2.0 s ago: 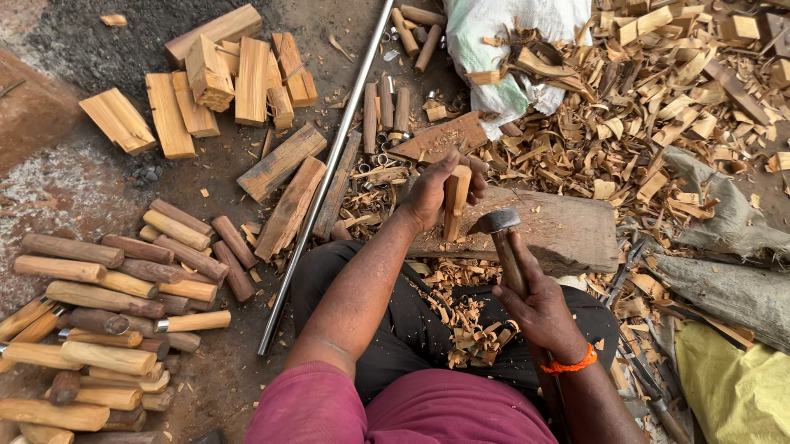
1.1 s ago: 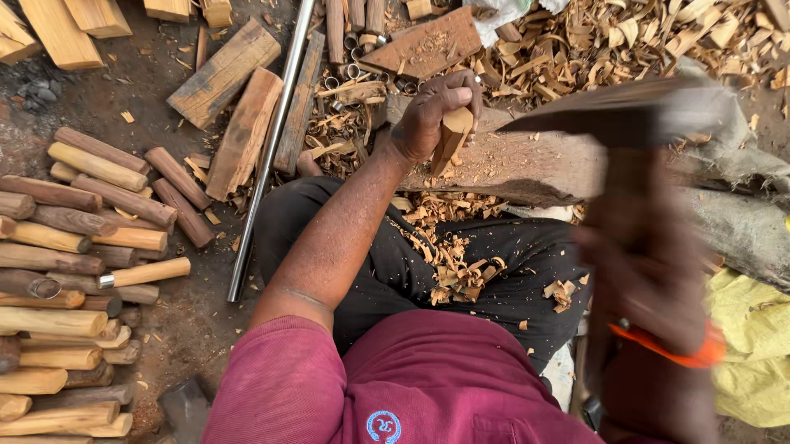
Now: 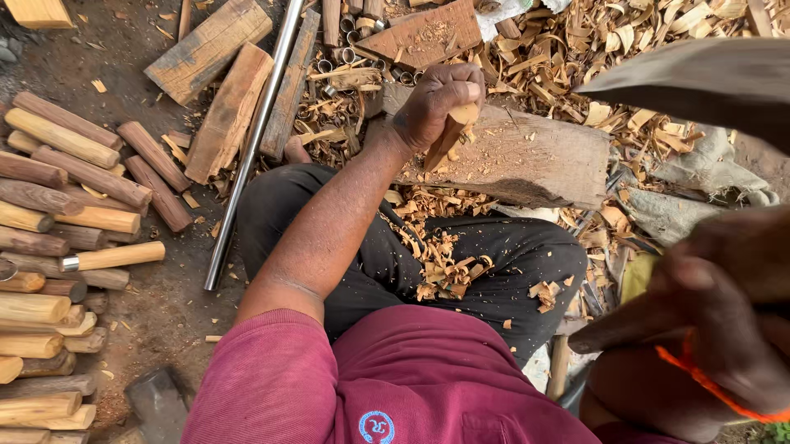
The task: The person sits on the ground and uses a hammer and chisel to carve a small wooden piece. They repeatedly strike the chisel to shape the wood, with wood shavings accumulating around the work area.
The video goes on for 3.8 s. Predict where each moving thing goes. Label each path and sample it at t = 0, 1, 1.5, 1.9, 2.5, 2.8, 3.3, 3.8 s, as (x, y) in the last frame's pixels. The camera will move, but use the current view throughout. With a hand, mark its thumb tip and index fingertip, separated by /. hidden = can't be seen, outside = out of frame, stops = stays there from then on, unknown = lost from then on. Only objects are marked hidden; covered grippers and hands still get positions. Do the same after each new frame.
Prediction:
adze hammer with wooden handle: (753, 234) (734, 227) (692, 207) (500, 194) (652, 203) (546, 181) (636, 201) (600, 193)
left hand: (469, 93)/(468, 109) (468, 89)/(465, 107) (466, 89)/(465, 104) (458, 79)/(464, 91) (467, 89)/(471, 110) (471, 85)/(472, 99) (468, 82)/(475, 97) (479, 96)/(473, 102)
right hand: (618, 268)/(751, 197) (597, 250)/(686, 195) (588, 242)/(702, 168) (486, 233)/(505, 165) (573, 237)/(682, 153) (520, 227)/(549, 142) (569, 244)/(680, 145) (548, 235)/(630, 160)

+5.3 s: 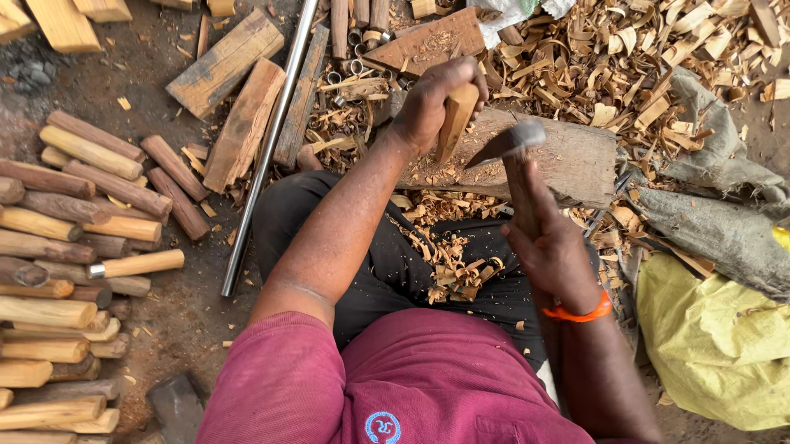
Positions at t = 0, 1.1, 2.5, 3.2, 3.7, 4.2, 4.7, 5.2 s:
adze hammer with wooden handle: (522, 191) (603, 174) (566, 172) (533, 168) (524, 172) (506, 172) (489, 182) (486, 189)
left hand: (463, 74)/(479, 92) (467, 86)/(476, 103) (462, 78)/(469, 96) (462, 77)/(470, 92) (457, 70)/(465, 87) (454, 68)/(462, 85) (452, 67)/(461, 81) (447, 68)/(457, 81)
right hand: (507, 230)/(539, 161) (552, 214)/(627, 117) (527, 223)/(565, 140) (502, 219)/(531, 128) (505, 218)/(534, 139) (496, 219)/(517, 141) (484, 221)/(498, 149) (483, 224)/(502, 152)

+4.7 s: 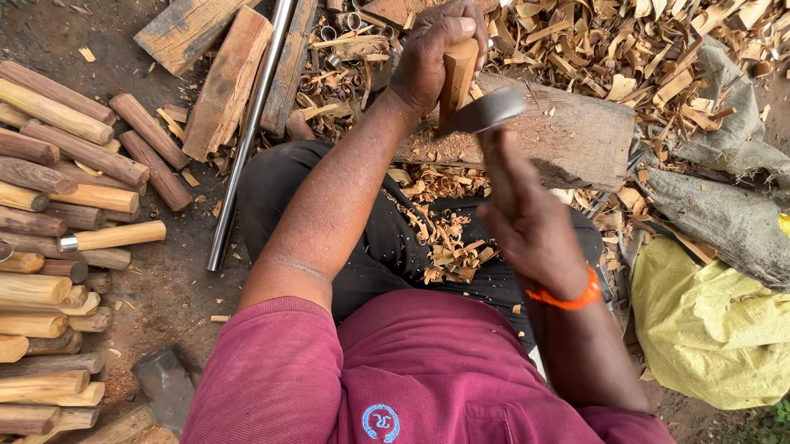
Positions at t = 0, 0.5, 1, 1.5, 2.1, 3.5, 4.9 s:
adze hammer with wooden handle: (500, 166) (495, 175) (636, 164) (647, 143) (566, 139) (526, 155) (545, 145)
left hand: (465, 27)/(473, 45) (459, 28)/(469, 44) (473, 29)/(482, 46) (475, 28)/(483, 45) (471, 22)/(480, 40) (455, 4)/(471, 20) (474, 17)/(482, 35)
right hand: (490, 208)/(514, 131) (488, 212)/(518, 134) (572, 216)/(675, 107) (575, 198)/(694, 85) (530, 189)/(598, 92) (497, 197)/(534, 113) (521, 187)/(578, 81)

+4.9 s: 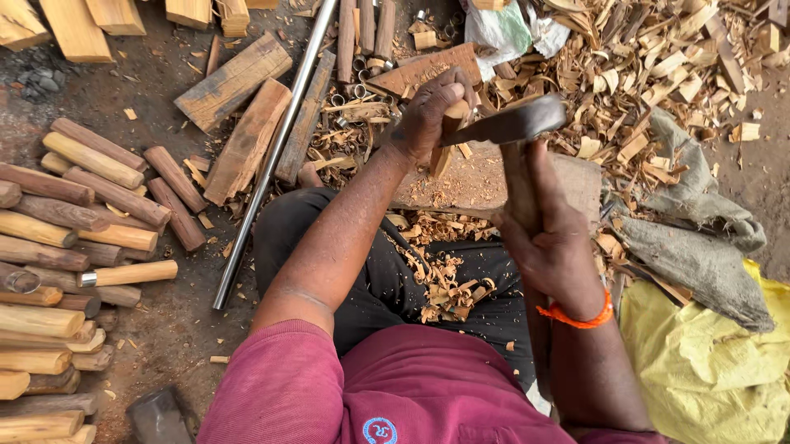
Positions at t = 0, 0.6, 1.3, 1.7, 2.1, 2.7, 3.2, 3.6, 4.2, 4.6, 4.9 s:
adze hammer with wooden handle: (522, 185) (530, 181) (572, 196) (567, 195) (546, 187) (495, 200) (504, 184) (537, 173) (481, 200) (491, 187) (543, 189)
right hand: (506, 220)/(542, 137) (517, 226)/(559, 144) (513, 229)/(563, 149) (534, 229)/(586, 147) (510, 228)/(531, 158) (487, 235)/(509, 168) (498, 219)/(532, 139) (527, 218)/(583, 132) (487, 228)/(512, 157) (486, 224)/(512, 148) (513, 228)/(549, 156)

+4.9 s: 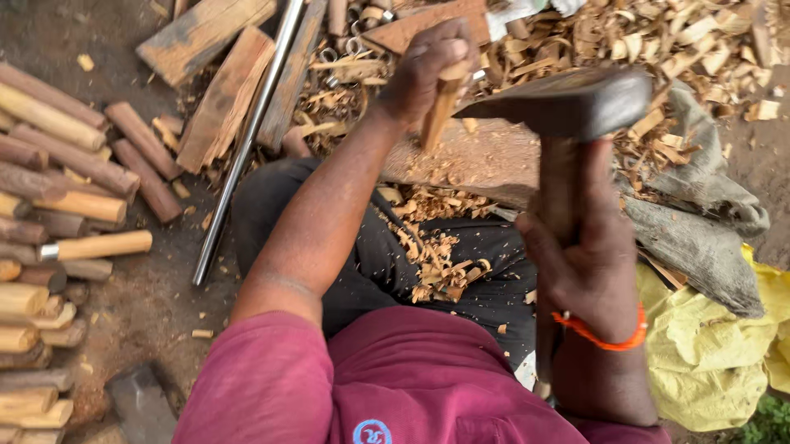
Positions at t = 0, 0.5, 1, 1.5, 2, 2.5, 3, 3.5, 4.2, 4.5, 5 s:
small carved wooden piece: (442, 106) (458, 95) (459, 99) (464, 90) (458, 140) (434, 94) (442, 106) (445, 109) (442, 101) (440, 102) (440, 112)
adze hammer with wooden handle: (562, 179) (533, 161) (505, 187) outside (519, 220) (499, 208) (522, 168) (558, 162) (532, 176) (530, 174) (513, 179)
left hand: (461, 51)/(466, 64) (468, 48)/(476, 51) (472, 47)/(471, 53) (481, 43)/(470, 57) (467, 106)/(468, 111) (433, 30)/(444, 26) (461, 55)/(469, 75) (461, 54)/(469, 67) (457, 44)/(463, 61) (453, 41)/(465, 55) (466, 63)/(459, 69)
right hand: (522, 220)/(574, 141) (516, 223)/(551, 152) (487, 228)/(522, 163) outside (523, 291)/(553, 241) (489, 280)/(522, 221) (507, 230)/(545, 149) (515, 223)/(585, 130) (486, 235)/(524, 149) (505, 237)/(549, 164) (499, 231)/(532, 156)

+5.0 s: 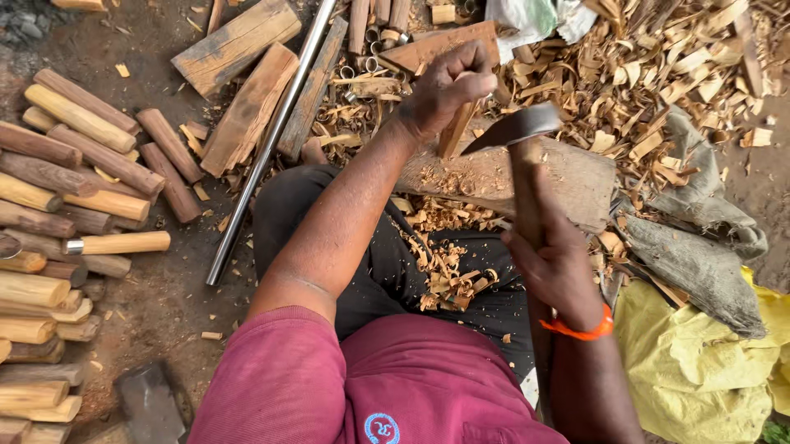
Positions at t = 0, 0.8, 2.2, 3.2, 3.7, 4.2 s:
adze hammer with wooden handle: (528, 185) (545, 172) (527, 179) (527, 173) (515, 179) (504, 190)
left hand: (485, 78)/(477, 85) (479, 69)/(479, 86) (467, 60)/(475, 75) (481, 82)/(482, 97) (477, 77)/(481, 92) (474, 72)/(479, 83)
right hand: (513, 235)/(547, 164) (519, 226)/(563, 149) (505, 232)/(535, 164) (516, 227)/(558, 145) (519, 223)/(558, 148) (514, 231)/(541, 166)

